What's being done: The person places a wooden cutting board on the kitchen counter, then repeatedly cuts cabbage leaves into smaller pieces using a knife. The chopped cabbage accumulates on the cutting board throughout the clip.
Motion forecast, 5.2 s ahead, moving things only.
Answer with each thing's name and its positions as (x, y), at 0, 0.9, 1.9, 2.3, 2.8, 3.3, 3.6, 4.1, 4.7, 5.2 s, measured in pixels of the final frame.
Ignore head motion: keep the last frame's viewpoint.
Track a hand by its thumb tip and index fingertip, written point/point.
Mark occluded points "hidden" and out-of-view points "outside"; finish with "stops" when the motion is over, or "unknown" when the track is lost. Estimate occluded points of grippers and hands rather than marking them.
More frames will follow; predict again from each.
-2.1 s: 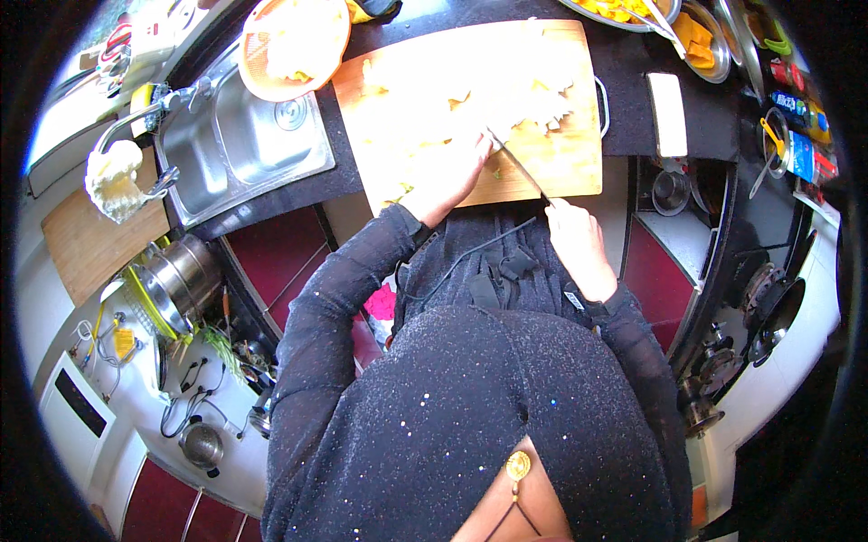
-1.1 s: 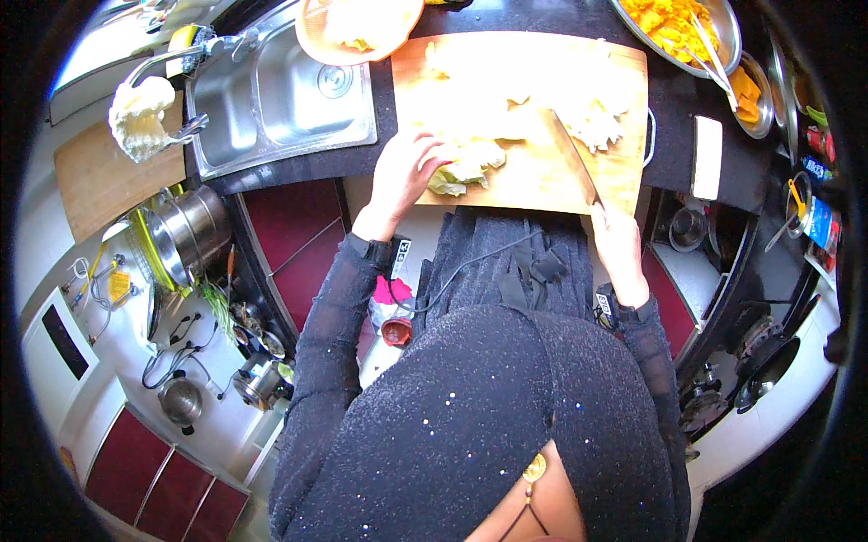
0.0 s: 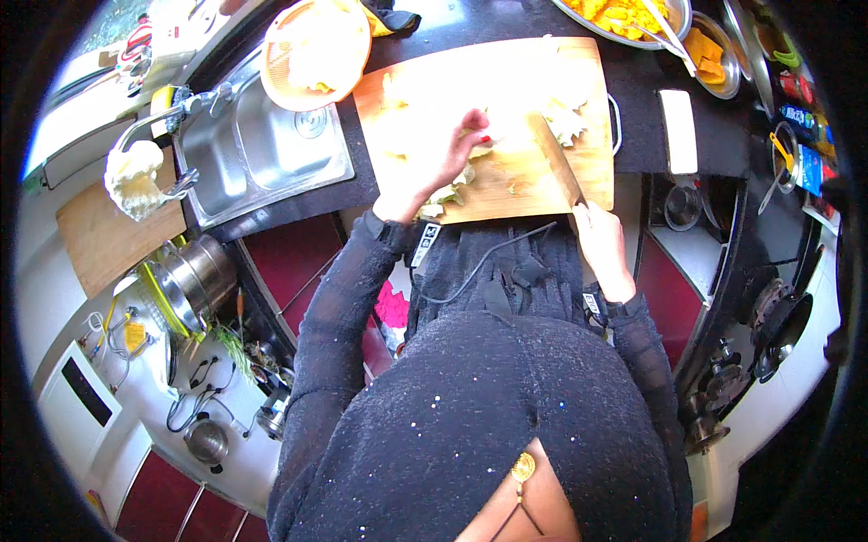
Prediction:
kitchen knife: (557, 163) (538, 177) (577, 155) (556, 171) (530, 179) (555, 169) (541, 174) (547, 167) (543, 162) (549, 175)
bunch of cabbage leaves: hidden hidden (473, 160) (473, 160) (486, 148) (516, 147) (513, 148) (518, 148) (501, 150) (512, 148)
left hand: (486, 136)/(483, 122) (506, 131)/(507, 140) (433, 130)/(429, 118) (417, 142)/(415, 123) (476, 166)/(478, 152) (504, 149)/(504, 143) (502, 142)/(499, 137) (509, 144)/(507, 131) (486, 148)/(484, 146) (501, 147)/(494, 136)
right hand: (578, 206)/(579, 210) (567, 214)/(568, 211) (592, 205)/(593, 211) (576, 209)/(578, 204) (555, 208)/(560, 213) (579, 214)/(579, 214) (568, 218)/(572, 219) (574, 216)/(575, 216) (567, 205)/(569, 210) (573, 220)/(575, 222)

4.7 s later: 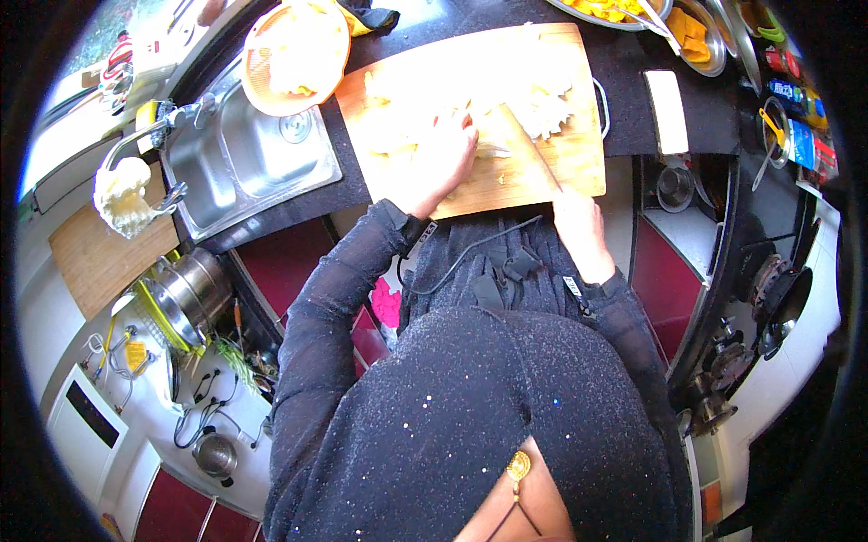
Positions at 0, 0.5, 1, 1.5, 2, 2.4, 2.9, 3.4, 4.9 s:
kitchen knife: (532, 150) (538, 163) (543, 155) (524, 159) (542, 147) (532, 152) (529, 154) (555, 150) (551, 154)
left hand: (473, 140)/(470, 139) (488, 139)/(480, 128) (484, 149)/(473, 145) (492, 143)/(481, 132) (404, 163)/(393, 141) (409, 166)/(400, 145) (425, 164)/(419, 155) (505, 141)/(505, 137) (490, 105)/(490, 106)
right hand: (558, 193)/(560, 197) (565, 208)/(568, 209) (562, 196)/(564, 200) (553, 199)/(556, 206) (567, 194)/(570, 195) (562, 194)/(564, 196) (560, 197)/(564, 200) (577, 198)/(580, 204) (581, 200)/(582, 202)

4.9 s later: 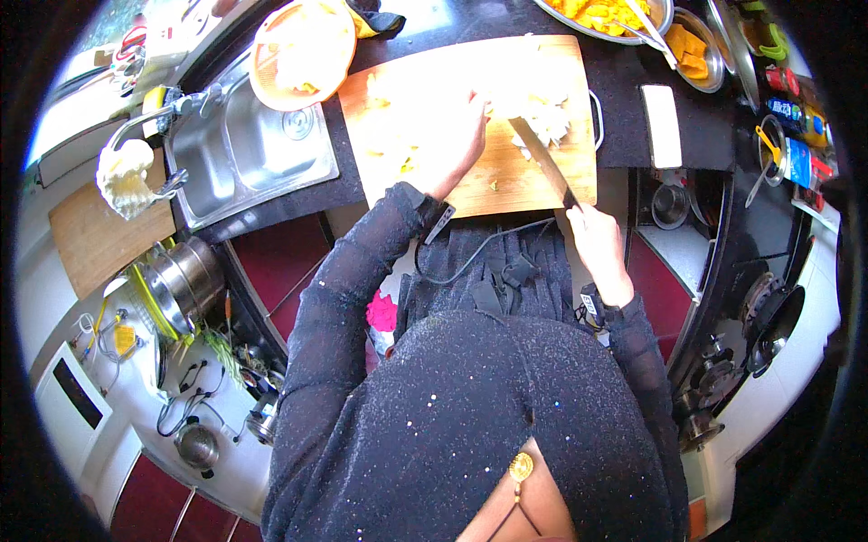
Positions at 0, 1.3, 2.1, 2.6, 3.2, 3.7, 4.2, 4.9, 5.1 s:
kitchen knife: (545, 163) (530, 160) (549, 165) (527, 174) (550, 158) (526, 186) (548, 175) (568, 157) (569, 160)
pale green cabbage leaves: (410, 181) (410, 181) (486, 142) (491, 139) (464, 139) (493, 167) (511, 166) (529, 150) (436, 185)
left hand: (488, 112)/(488, 113) (437, 153)/(431, 141) (485, 158)/(488, 135) (484, 157)/(479, 154) (456, 146)/(466, 122) (490, 182)/(489, 169) (510, 188)/(521, 165) (519, 152)/(513, 141) (430, 163)/(427, 149)
right hand: (572, 209)/(574, 211) (564, 205)/(569, 200) (573, 210)/(573, 210) (556, 209)/(562, 211) (569, 202)/(571, 207) (554, 225)/(558, 227) (565, 207)/(566, 206) (583, 209)/(587, 209) (582, 208)/(587, 207)

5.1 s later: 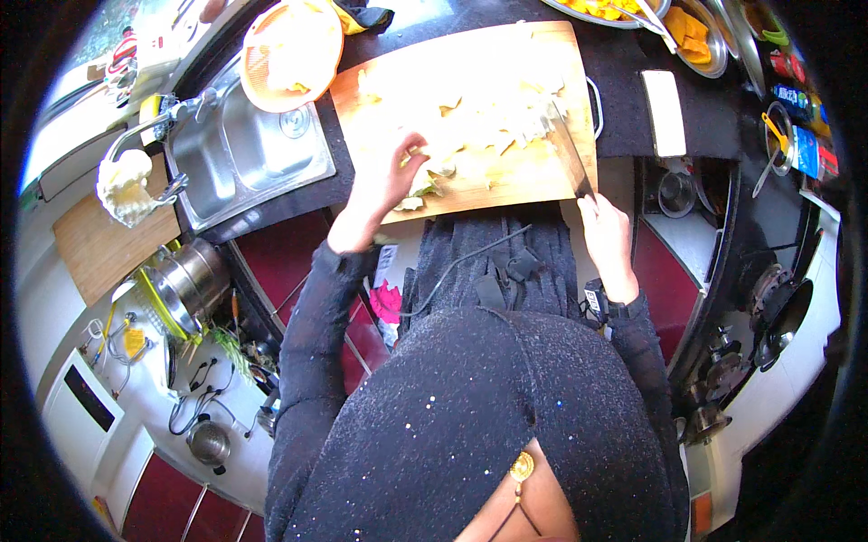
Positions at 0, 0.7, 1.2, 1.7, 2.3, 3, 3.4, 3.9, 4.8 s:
kitchen knife: (568, 150) (530, 178) (545, 156) (551, 152) (545, 155) (525, 158) (525, 158) (537, 147) (522, 169)
pale green cabbage leaves: (423, 184) (416, 182) (487, 126) (502, 122) (504, 134) (490, 128) (494, 129) (414, 184) (419, 170)
left hand: (425, 158)/(421, 144) (416, 203)/(406, 174) (485, 148)/(480, 128) (488, 125)/(485, 120) (492, 132)/(497, 122) (484, 128)/(480, 121) (487, 131)/(483, 121) (406, 173)/(405, 165) (442, 152)/(436, 141)
right hand: (583, 199)/(588, 198) (565, 216)/(567, 209) (577, 204)/(581, 201) (579, 198)/(583, 196) (578, 202)/(580, 207) (557, 208)/(562, 209) (559, 202)/(564, 208) (570, 193)/(571, 194) (558, 213)/(562, 212)

